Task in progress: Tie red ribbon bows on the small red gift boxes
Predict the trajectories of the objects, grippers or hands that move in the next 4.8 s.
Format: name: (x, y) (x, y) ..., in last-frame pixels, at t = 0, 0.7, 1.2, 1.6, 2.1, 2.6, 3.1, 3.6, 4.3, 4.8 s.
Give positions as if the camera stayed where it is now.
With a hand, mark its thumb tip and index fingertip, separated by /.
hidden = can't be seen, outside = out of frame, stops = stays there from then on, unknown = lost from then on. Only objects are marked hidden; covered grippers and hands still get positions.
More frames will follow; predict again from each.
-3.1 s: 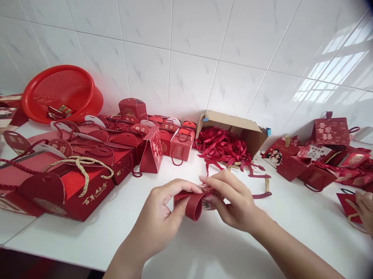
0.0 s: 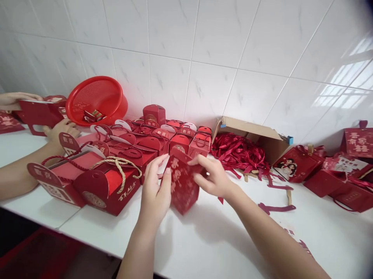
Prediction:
triangular red floral gift box: (183, 182) (219, 187) (228, 195) (230, 192) (232, 193) (229, 190) (207, 180) (210, 179) stops
red leather handle strap: hidden hidden hidden hidden hidden hidden (293, 165) (245, 167) (278, 231) (274, 233)
left hand: (169, 168)/(168, 156) (222, 189)/(222, 168) (226, 182)/(222, 178) (228, 182)/(218, 178) (229, 183)/(219, 181) (225, 179)/(217, 179) (204, 171)/(195, 170) (225, 197)/(232, 187) (244, 204)/(251, 197) (246, 208)/(257, 203)
right hand: (196, 174)/(190, 169) (223, 176)/(216, 159) (237, 161)/(232, 147) (286, 170)/(285, 164) (276, 179)/(280, 174) (280, 180)/(283, 177) (289, 166)/(287, 168) (252, 189)/(250, 190) (254, 213)/(254, 207) (254, 215)/(252, 209)

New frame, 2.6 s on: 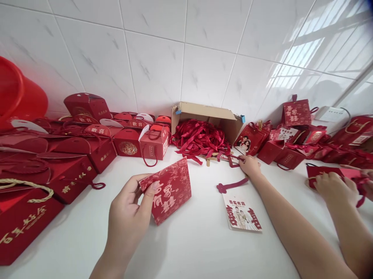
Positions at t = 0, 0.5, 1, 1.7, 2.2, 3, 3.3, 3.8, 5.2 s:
triangular red floral gift box: (168, 191) (142, 186) (140, 185) (140, 185) (140, 185) (140, 185) (140, 185) (140, 185) (176, 196)
red leather handle strap: hidden (245, 145) (186, 160) (207, 231) (202, 234) (194, 232) (202, 233) (209, 231) (196, 223)
left hand: (159, 181)/(155, 181) (132, 176)/(127, 176) (148, 207)/(146, 196) (180, 205)/(189, 194) (179, 211)/(191, 201) (176, 207)/(185, 209) (178, 205)/(186, 208) (174, 207)/(182, 199) (177, 196)/(184, 193)
right hand: (237, 160)/(240, 157) (242, 146)/(241, 148) (191, 184)/(192, 184) (186, 215)/(182, 210) (187, 217)/(180, 213) (187, 214)/(182, 215) (192, 211)/(188, 208) (190, 206)/(190, 201) (194, 194)/(188, 193)

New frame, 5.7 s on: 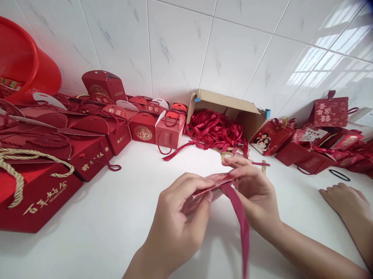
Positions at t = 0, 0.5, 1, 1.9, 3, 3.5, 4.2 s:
red leather handle strap: (242, 219) (245, 244) (192, 188) (201, 210) (209, 230) (221, 229) (223, 218)
left hand: (209, 195)/(220, 190) (217, 228)/(236, 223) (189, 198)/(178, 194) (193, 202)/(207, 199) (198, 208)/(212, 205) (202, 220)/(223, 207) (203, 209)/(225, 199)
right hand: (226, 187)/(231, 175) (231, 198)/(237, 202) (221, 213)/(215, 223) (222, 213)/(219, 224) (224, 209)/(213, 201) (233, 216)/(230, 224) (230, 210)/(233, 219)

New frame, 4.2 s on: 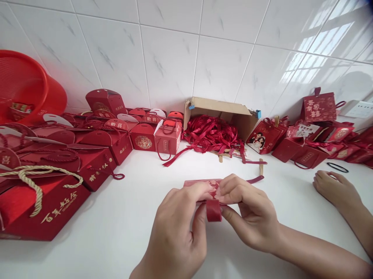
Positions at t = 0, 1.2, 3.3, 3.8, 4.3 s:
red leather handle strap: (214, 211) (204, 209) hidden hidden hidden
red gift box with gold rope handles: (37, 203) (37, 203) hidden (139, 201) (155, 204)
left hand: (197, 205)/(213, 194) (189, 202)/(191, 185) unknown
right hand: (221, 204)/(222, 211) (214, 207)/(210, 199) (222, 187)/(208, 174) stops

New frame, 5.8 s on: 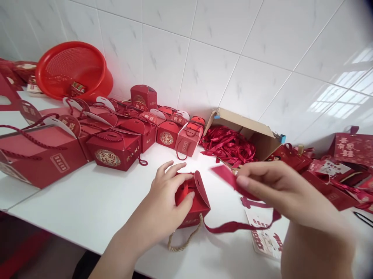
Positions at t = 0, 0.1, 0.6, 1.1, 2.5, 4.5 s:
red gift box with gold rope handles: (191, 201) (191, 202) (193, 201) (193, 200) (194, 204) (198, 205)
red satin ribbon: hidden (234, 210) (223, 206) (224, 208) (217, 220) (235, 236)
left hand: (191, 191)/(197, 180) (190, 191)/(198, 181) (191, 193)/(200, 182) (190, 191)/(197, 180) (192, 183)/(196, 188) (186, 175)/(192, 169)
right hand: (235, 184)/(246, 196) (221, 189)/(241, 201) (215, 179)/(234, 190) (217, 185)/(236, 193) (210, 192)/(230, 201) (259, 177)/(246, 180)

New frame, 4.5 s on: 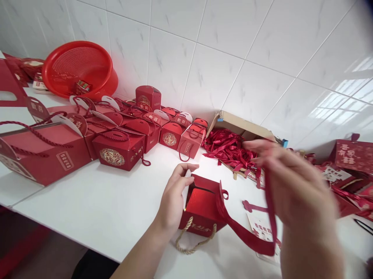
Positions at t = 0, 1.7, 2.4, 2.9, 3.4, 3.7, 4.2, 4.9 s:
red satin ribbon: (251, 239) (179, 178) (211, 185) (211, 186) (210, 185) (216, 186) (222, 187) (259, 186)
left hand: (192, 176)/(197, 170) (113, 149)/(106, 147) (186, 170)/(172, 188) (186, 175)/(166, 180) (189, 176)/(177, 173) (188, 171)/(181, 164) (160, 164)/(160, 150) (267, 128)/(250, 141)
right hand: (266, 182)/(253, 183) (245, 179)/(239, 178) (234, 185)/(239, 181) (236, 186)/(245, 196) (240, 186)/(262, 193) (264, 184)/(276, 201) (282, 166)/(266, 163) (318, 137)/(317, 131)

